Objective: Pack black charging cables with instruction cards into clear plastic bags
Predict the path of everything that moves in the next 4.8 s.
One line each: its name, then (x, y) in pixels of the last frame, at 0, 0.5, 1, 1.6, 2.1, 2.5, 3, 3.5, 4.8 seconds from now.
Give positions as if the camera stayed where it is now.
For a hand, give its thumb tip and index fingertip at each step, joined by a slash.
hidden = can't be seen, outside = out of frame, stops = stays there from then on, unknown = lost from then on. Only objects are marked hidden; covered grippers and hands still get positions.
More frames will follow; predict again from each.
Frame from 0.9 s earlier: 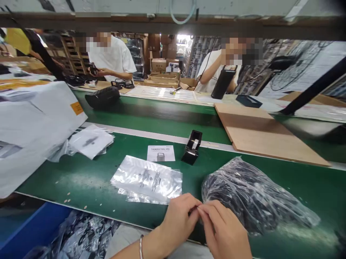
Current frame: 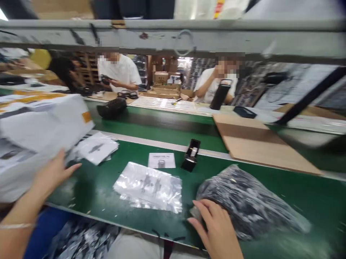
large clear plastic bag: (246, 201) (228, 200) (244, 197) (307, 139) (286, 141) (305, 128) (312, 117) (256, 182) (291, 169)
bunch of black charging cables: (243, 205) (222, 202) (237, 200) (310, 146) (281, 156) (286, 161) (297, 162) (275, 172) (260, 190)
left hand: (79, 158)/(71, 156) (234, 160)/(231, 158) (247, 148)/(241, 148) (306, 81)/(298, 92) (296, 113)/(289, 117) outside/(333, 90) (339, 73)/(336, 79) (245, 171)/(242, 166) outside
right hand: (196, 216)/(197, 205) (307, 209)/(296, 218) (336, 194)/(333, 210) outside (343, 163)/(336, 157) (319, 158)/(303, 150) (331, 161)/(315, 151) (276, 194)/(292, 177) (300, 174)/(289, 166)

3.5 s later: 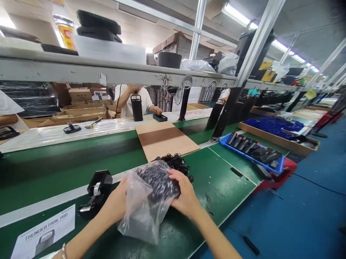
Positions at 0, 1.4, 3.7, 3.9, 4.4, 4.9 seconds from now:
large clear plastic bag: (149, 200) (171, 169) outside outside outside outside
bunch of black charging cables: (162, 178) (152, 206) (16, 256) stops
left hand: (141, 193)/(141, 187) (183, 137)/(183, 138) outside outside unknown
right hand: (165, 199)/(168, 179) (172, 172)/(172, 165) (67, 189)/(79, 181) outside outside outside

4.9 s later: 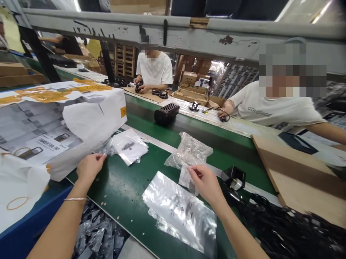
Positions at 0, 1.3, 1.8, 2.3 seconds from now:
large clear plastic bag: (189, 155) (202, 159) (204, 160) (202, 170)
plain clear plastic bag: (106, 149) (168, 172) (165, 173) (165, 173)
left hand: (108, 155)/(105, 159) (165, 173)/(163, 176) (210, 175)/(209, 175) (222, 192)/(220, 193)
right hand: (189, 168)/(189, 174) (197, 167)/(197, 172) (209, 176)/(207, 175) (219, 181)/(216, 182)

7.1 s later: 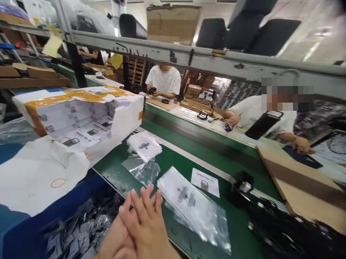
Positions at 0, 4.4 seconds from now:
left hand: (128, 198)/(151, 189) (85, 127)/(83, 128)

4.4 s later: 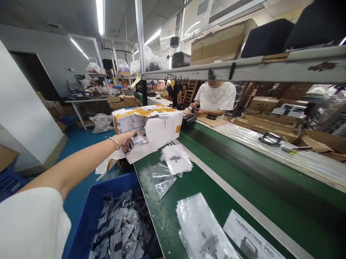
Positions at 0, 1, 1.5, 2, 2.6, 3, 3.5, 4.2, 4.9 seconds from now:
stack of instruction cards: (138, 138) (134, 153) (169, 202) (121, 166) (129, 190) (191, 226) outside outside outside
left hand: (136, 131)/(135, 132) (133, 156)/(138, 153) (170, 198)/(173, 201) (124, 167)/(132, 166) (137, 190)/(144, 189) (192, 232)/(207, 221) outside outside outside/(217, 201)

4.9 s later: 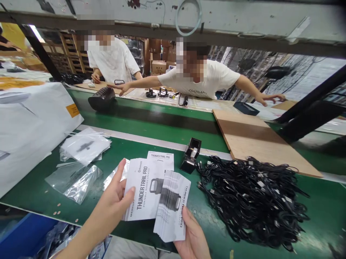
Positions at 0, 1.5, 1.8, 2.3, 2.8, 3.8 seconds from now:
stack of instruction cards: (157, 198) (179, 215) (176, 216) (163, 157) (160, 158) (160, 158)
stack of printed clear plastic bags: (116, 183) (116, 183) (116, 183) (145, 192) (149, 191) (143, 192)
left hand: (140, 184)/(122, 162) (168, 229)/(150, 183) (165, 224)/(157, 184) (162, 146)/(161, 151) (132, 173)/(128, 161) (151, 217)/(162, 199)
right hand: (183, 204)/(176, 196) (184, 231)/(205, 190) (184, 224)/(201, 195) (164, 221)/(162, 197) (161, 227)/(158, 205) (160, 171)/(161, 153)

